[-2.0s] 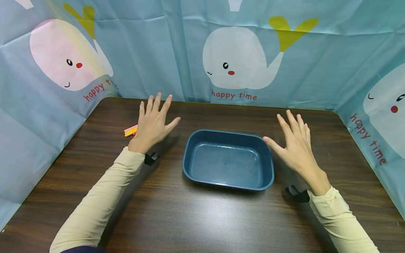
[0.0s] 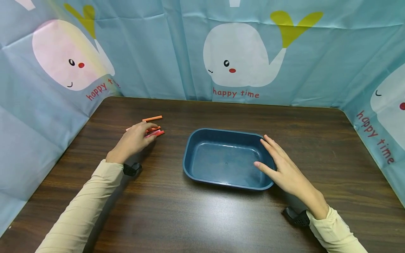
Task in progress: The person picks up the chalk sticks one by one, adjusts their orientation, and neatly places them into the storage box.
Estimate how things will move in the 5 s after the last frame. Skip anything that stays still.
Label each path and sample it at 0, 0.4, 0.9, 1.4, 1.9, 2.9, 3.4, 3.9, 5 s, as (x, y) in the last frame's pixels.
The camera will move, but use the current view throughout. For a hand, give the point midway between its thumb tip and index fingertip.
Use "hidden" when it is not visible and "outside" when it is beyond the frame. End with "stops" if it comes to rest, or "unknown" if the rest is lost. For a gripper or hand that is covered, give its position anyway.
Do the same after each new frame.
red chalk stick: (155, 136) (155, 136) (156, 137) (157, 136) (163, 135) (180, 134) (191, 135) (205, 140) (236, 150)
left hand: (152, 132) (149, 136) (153, 137) (154, 137) (159, 137) (177, 135) (190, 135) (205, 138) (237, 148)

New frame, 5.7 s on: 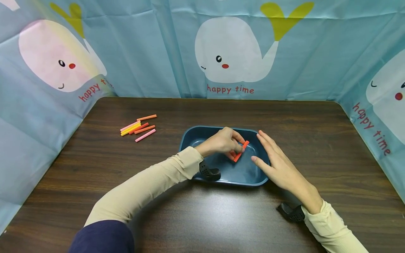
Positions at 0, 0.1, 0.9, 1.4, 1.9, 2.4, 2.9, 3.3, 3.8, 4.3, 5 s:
red chalk stick: (241, 152) (242, 151) (248, 156) (250, 160) stops
left hand: (241, 149) (242, 149) (247, 155) (247, 157) (240, 149) (230, 139) (220, 133) (210, 128) (192, 122) (180, 122) (161, 119)

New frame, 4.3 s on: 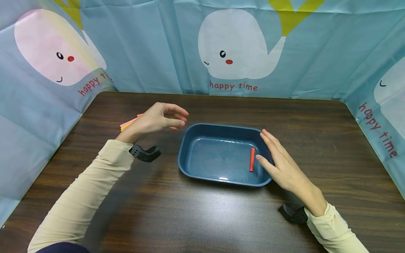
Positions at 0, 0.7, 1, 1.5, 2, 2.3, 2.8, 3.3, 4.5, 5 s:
red chalk stick: (140, 124) (140, 124) (140, 124) (140, 124) (140, 124) (140, 124) (141, 124) (141, 125) (146, 124) (152, 125)
left hand: (181, 120) (162, 116) (153, 114) (145, 118) (140, 121) (137, 121) (136, 124) (136, 125) (142, 123) (147, 124)

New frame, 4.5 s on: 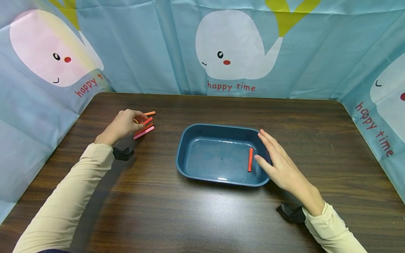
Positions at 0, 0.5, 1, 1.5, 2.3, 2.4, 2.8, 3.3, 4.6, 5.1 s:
red chalk stick: (144, 124) (149, 125) (157, 125) (164, 124) (178, 124) (181, 124) (192, 129) (204, 135) (230, 144) (234, 148)
left hand: (140, 124) (145, 125) (154, 124) (161, 124) (175, 123) (178, 123) (190, 128) (203, 133) (230, 140) (235, 145)

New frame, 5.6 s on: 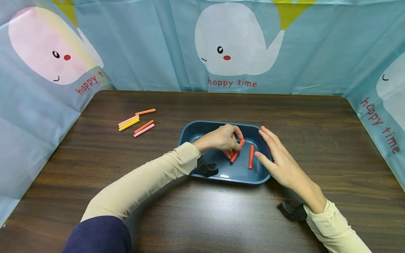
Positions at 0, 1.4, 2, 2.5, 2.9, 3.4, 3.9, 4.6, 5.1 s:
red chalk stick: (238, 151) (247, 158) stops
left hand: (239, 146) (239, 148) (233, 140) (225, 137) (218, 133) (208, 126) (193, 121) (177, 123) (167, 123)

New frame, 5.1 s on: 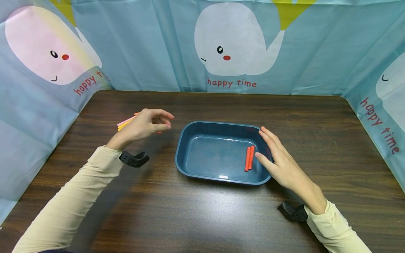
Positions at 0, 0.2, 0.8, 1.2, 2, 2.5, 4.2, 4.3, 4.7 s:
pink chalk stick: (144, 131) (144, 131) (144, 131) (144, 131) (144, 131) (145, 132) (166, 127) (168, 127) (178, 127)
left hand: (167, 124) (163, 124) (150, 124) (146, 125) (143, 130) (143, 131) (164, 123) (168, 123) (177, 123)

